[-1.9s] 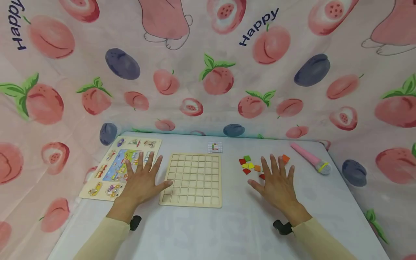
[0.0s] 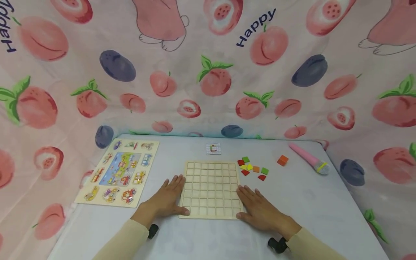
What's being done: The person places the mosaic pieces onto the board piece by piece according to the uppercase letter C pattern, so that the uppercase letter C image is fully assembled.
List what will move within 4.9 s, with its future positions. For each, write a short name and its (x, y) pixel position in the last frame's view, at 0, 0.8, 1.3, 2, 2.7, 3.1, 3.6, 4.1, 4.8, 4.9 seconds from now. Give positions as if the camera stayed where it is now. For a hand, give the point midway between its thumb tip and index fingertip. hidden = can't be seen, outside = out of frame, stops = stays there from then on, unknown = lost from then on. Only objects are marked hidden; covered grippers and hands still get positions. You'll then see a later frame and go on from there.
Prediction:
yellow quarter-circle tile: (250, 167) (250, 167) (250, 167) (250, 167) (250, 167) (249, 167) (249, 166) (249, 160) (229, 160) (225, 159)
right hand: (237, 202) (238, 204) (239, 206) (250, 182) (251, 164) (252, 166) (251, 166) (251, 160) (231, 159) (228, 159)

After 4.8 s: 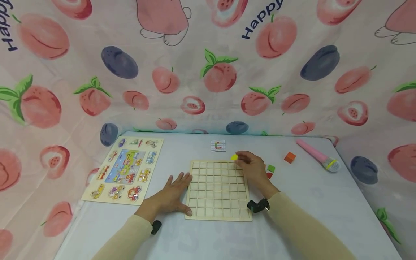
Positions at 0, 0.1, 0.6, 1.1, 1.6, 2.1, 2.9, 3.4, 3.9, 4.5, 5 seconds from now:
yellow quarter-circle tile: (234, 157) (230, 157) (216, 159) (212, 166) (211, 169) stops
right hand: (237, 157) (233, 157) (218, 158) (214, 166) (213, 168) (213, 171) (213, 171) (213, 171) (228, 158) (256, 156) (247, 157)

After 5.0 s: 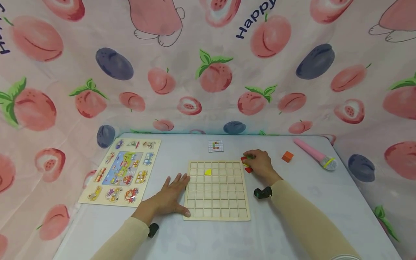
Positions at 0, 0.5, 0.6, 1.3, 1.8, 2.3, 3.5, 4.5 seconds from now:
red square tile: (244, 159) (248, 159) (247, 160) (247, 161) (247, 154) (230, 160) (218, 170) (215, 172)
right hand: (245, 157) (250, 158) (250, 159) (250, 161) (250, 155) (233, 160) (219, 169) (217, 171)

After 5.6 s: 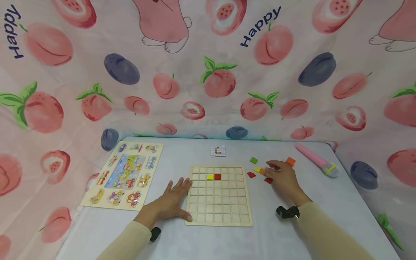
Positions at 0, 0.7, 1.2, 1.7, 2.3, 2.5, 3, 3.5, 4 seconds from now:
yellow quarter-circle tile: (257, 169) (257, 169) (257, 169) (258, 169) (257, 170) (258, 171) (256, 169) (249, 163) (229, 170)
right hand: (267, 166) (274, 171) (259, 168) (260, 169) (259, 172) (259, 171) (258, 169) (251, 164) (231, 170)

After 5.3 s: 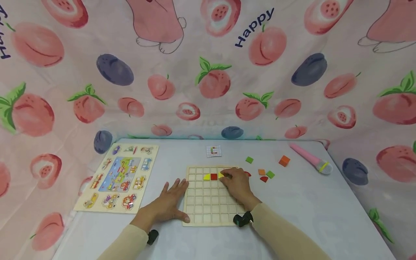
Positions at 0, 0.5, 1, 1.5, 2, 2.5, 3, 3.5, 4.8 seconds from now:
green square tile: (270, 174) (270, 174) (270, 174) (270, 174) (270, 174) (270, 174) (270, 174) (270, 174) (251, 165)
right hand: (222, 176) (221, 176) (221, 176) (222, 177) (225, 173) (246, 165) (267, 166) (273, 174) (254, 166)

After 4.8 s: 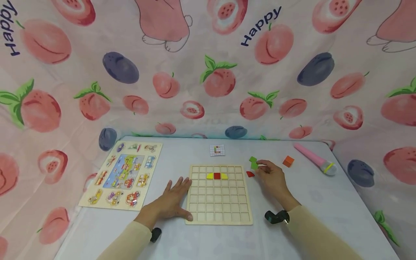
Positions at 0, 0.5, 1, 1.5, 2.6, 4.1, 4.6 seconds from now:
green square tile: (254, 165) (230, 168) (215, 174) (211, 181) stops
right hand: (258, 166) (233, 168) (218, 174) (213, 180) (212, 182) (255, 158) (255, 161)

